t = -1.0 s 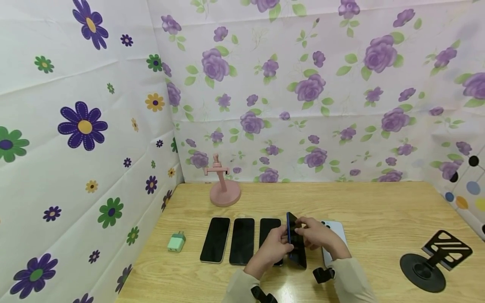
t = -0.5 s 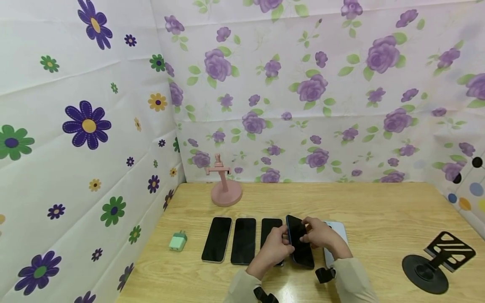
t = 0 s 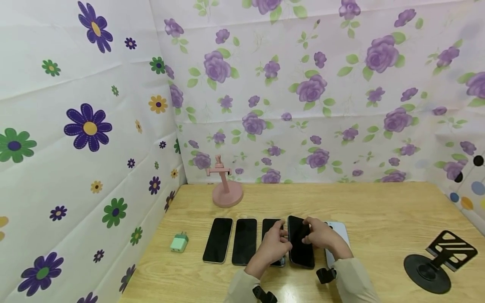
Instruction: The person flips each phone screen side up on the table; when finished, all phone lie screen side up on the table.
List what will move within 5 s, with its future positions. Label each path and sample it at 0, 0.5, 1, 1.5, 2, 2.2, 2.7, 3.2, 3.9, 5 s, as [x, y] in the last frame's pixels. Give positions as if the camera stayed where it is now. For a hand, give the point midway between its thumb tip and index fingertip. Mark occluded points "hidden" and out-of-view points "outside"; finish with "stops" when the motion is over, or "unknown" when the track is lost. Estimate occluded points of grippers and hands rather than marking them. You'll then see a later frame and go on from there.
left hand: [285, 230] [287, 232] [288, 235] [293, 232] [309, 239] [318, 241] [329, 244] [330, 250] [329, 250] [325, 241]
right hand: [298, 230] [299, 230] [299, 230] [303, 221] [317, 215] [324, 213] [331, 218] [330, 220] [330, 223] [328, 216]

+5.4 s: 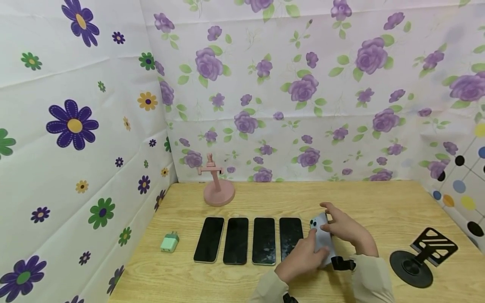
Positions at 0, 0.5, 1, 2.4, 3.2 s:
left hand: [318, 234] [317, 231] [312, 232] [306, 231] [311, 237]
right hand: [315, 213] [314, 217] [311, 225] [318, 227] [319, 227]

